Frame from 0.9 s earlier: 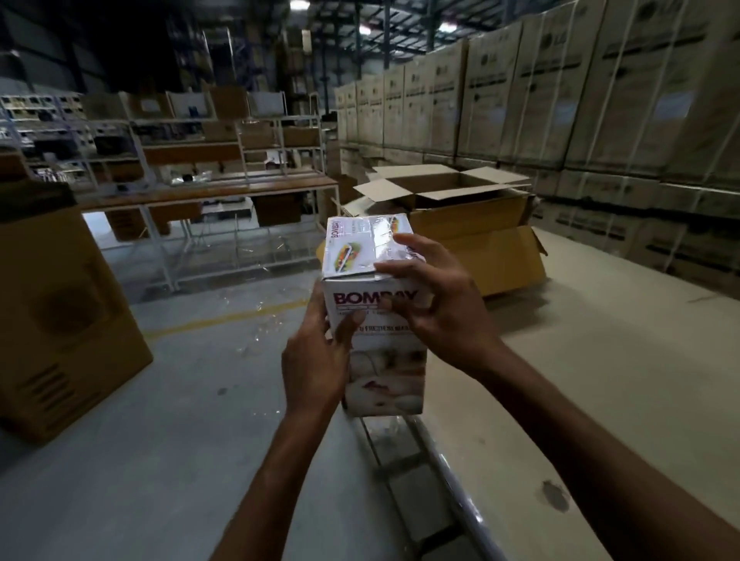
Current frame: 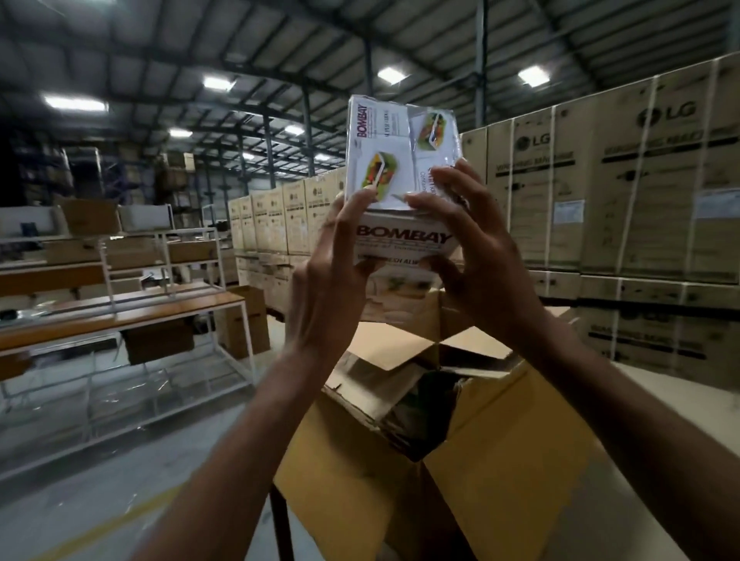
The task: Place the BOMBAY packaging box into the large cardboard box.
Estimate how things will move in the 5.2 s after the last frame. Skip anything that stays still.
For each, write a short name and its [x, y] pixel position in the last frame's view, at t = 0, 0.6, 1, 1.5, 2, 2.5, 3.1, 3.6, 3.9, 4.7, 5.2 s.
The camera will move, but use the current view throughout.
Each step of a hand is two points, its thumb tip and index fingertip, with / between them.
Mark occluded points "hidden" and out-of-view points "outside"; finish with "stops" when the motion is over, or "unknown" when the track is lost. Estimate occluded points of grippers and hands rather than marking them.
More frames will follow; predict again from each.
white BOMBAY packaging box: [400, 220] [415, 263] [417, 311] [414, 321] [426, 326] [422, 327] [429, 326] [419, 323] [406, 316] [429, 328] [440, 335]
left hand: [379, 260]/[362, 192] [402, 265]/[399, 225] [405, 308]/[414, 289] [403, 320]/[409, 305] [426, 317]/[443, 297] [403, 291]/[413, 280] [427, 309]/[433, 314] [409, 313]/[423, 303] [394, 295]/[395, 306] [419, 315]/[430, 316] [427, 317]/[447, 298]
right hand: [427, 246]/[419, 196] [437, 270]/[428, 227] [427, 324]/[426, 293] [437, 323]/[426, 311] [442, 308]/[446, 309] [425, 310]/[417, 298] [457, 296]/[450, 295] [462, 321]/[461, 317] [434, 308]/[439, 306] [444, 320]/[438, 314] [459, 321]/[460, 309]

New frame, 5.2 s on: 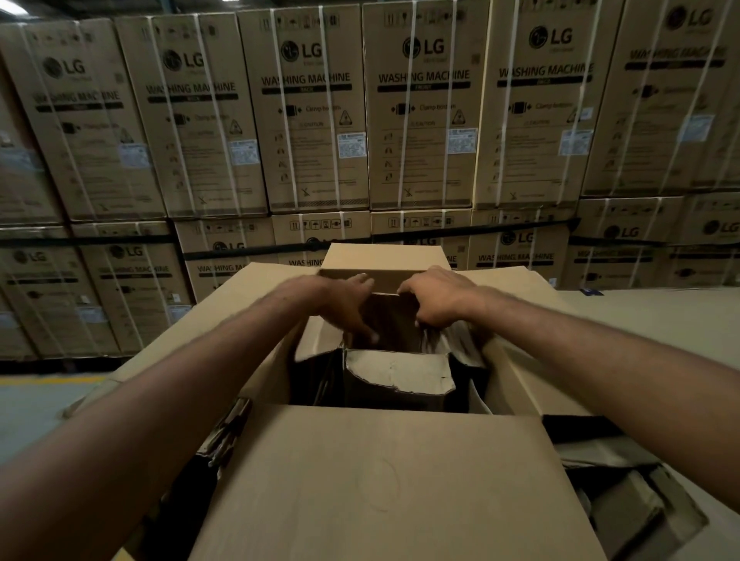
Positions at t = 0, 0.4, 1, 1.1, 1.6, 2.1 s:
white BOMBAY packaging box: [395, 356] [394, 354] [391, 354] [393, 352] [420, 386] [420, 386]
left hand: [367, 333]/[372, 286] [378, 337]/[363, 291] [370, 328]/[355, 327] [370, 326]/[357, 332] [370, 416]/[367, 391] outside/[444, 514]
right hand: [417, 321]/[400, 299] [416, 337]/[409, 289] [413, 338]/[432, 358] [416, 330]/[423, 345] [488, 419]/[471, 399] outside/[567, 490]

